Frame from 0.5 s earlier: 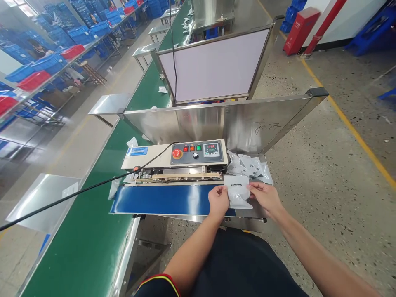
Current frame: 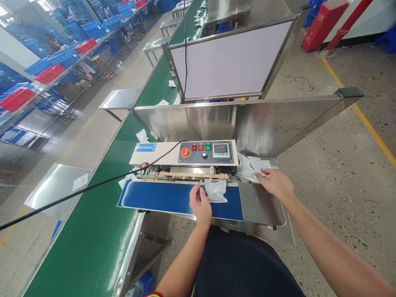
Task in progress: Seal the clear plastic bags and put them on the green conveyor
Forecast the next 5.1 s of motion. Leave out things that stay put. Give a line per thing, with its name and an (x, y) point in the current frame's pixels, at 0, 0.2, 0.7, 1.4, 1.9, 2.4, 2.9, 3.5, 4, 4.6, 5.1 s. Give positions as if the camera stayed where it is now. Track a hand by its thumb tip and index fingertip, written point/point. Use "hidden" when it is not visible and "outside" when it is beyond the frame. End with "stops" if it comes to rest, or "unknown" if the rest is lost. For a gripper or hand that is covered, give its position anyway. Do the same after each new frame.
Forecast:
clear plastic bag: (216, 191) (202, 190) (202, 190) (202, 190) (202, 190) hidden hidden hidden hidden hidden hidden
clear plastic bag: (254, 172) (250, 170) (269, 194) (232, 191) (199, 190) (199, 190) (199, 190) (199, 190) hidden hidden hidden
clear plastic bag: hidden hidden hidden hidden (266, 171) (292, 196) (237, 190) (141, 182) stops
clear plastic bag: hidden hidden hidden hidden hidden hidden hidden (277, 171) (269, 197) (221, 190) (140, 186)
clear plastic bag: hidden hidden hidden hidden hidden hidden hidden hidden (275, 176) (266, 173) (279, 173)
left hand: (205, 186)/(203, 185) (221, 191)/(223, 188) (255, 189)/(260, 191) (223, 183)/(225, 186) (231, 193)/(232, 187) (249, 188)/(253, 195) (222, 182)/(224, 188) (231, 191)/(231, 186) (248, 189)/(251, 193) (209, 184)/(208, 184) (232, 192)/(232, 188)
right hand: (251, 174)/(255, 175) (255, 172)/(257, 175) (275, 181)/(272, 193) (238, 179)/(241, 186) (266, 165)/(269, 168) (266, 186)/(262, 193) (238, 178)/(238, 186) (276, 165)/(279, 170) (264, 188)/(260, 191) (264, 174)/(262, 174) (288, 173)/(286, 178)

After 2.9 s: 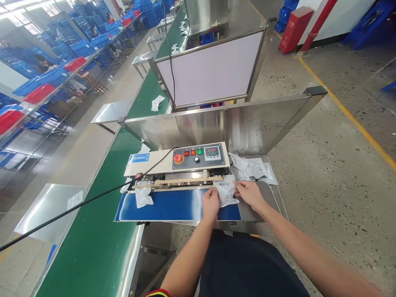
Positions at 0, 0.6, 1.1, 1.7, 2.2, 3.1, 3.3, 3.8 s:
clear plastic bag: (226, 191) (133, 193) (133, 193) (133, 193) (133, 193) hidden hidden hidden
clear plastic bag: hidden (265, 169) (257, 194) (216, 193) (135, 198) (135, 198) (135, 198) hidden
clear plastic bag: hidden hidden (267, 173) (260, 172) (272, 170) (233, 193) (220, 193) (188, 195)
left hand: (218, 184)/(221, 190) (226, 192)/(227, 188) (242, 189)/(247, 193) (206, 188)/(205, 189) (228, 193)/(228, 190) (224, 184)/(227, 190) (210, 186)/(212, 189) (214, 199)/(216, 196)
right hand: (233, 179)/(235, 187) (267, 163)/(271, 167) (257, 186)/(255, 190) (258, 172)/(257, 172) (279, 169)/(279, 174) (239, 182)/(239, 187) (238, 172)/(239, 177) (241, 162)/(240, 162)

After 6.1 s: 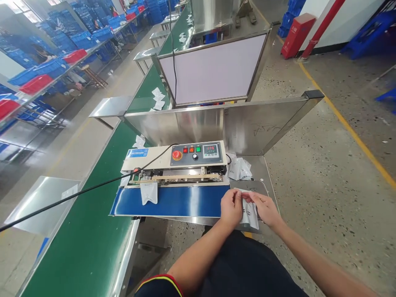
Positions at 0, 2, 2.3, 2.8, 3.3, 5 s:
clear plastic bag: (249, 214) (193, 192) (171, 193) (171, 193) (171, 193) hidden
clear plastic bag: hidden (235, 168) (236, 168) (244, 188) (245, 199) (157, 193)
left hand: (240, 191)/(244, 195) (189, 195)/(190, 194) (199, 195)/(200, 195) (239, 193)/(238, 184) (236, 193)/(239, 202) (219, 189)/(222, 190)
right hand: (250, 190)/(242, 197) (235, 175)/(241, 172) (233, 179)/(235, 175) (250, 178)/(261, 181) (252, 194)/(253, 197) (250, 160)/(254, 165)

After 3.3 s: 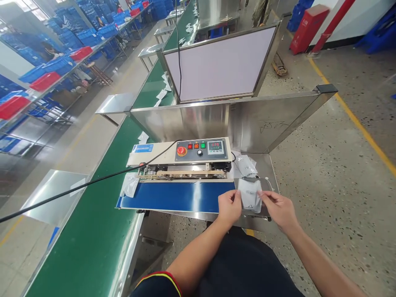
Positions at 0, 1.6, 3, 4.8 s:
clear plastic bag: (250, 195) (161, 187) hidden hidden
clear plastic bag: (247, 167) (246, 163) (242, 193) (171, 180)
left hand: (240, 189)/(243, 199) (223, 185)/(226, 185) (233, 181)/(237, 191) (194, 213)/(193, 211)
right hand: (257, 191)/(257, 194) (255, 157)/(259, 162) (252, 185)/(253, 191) unknown

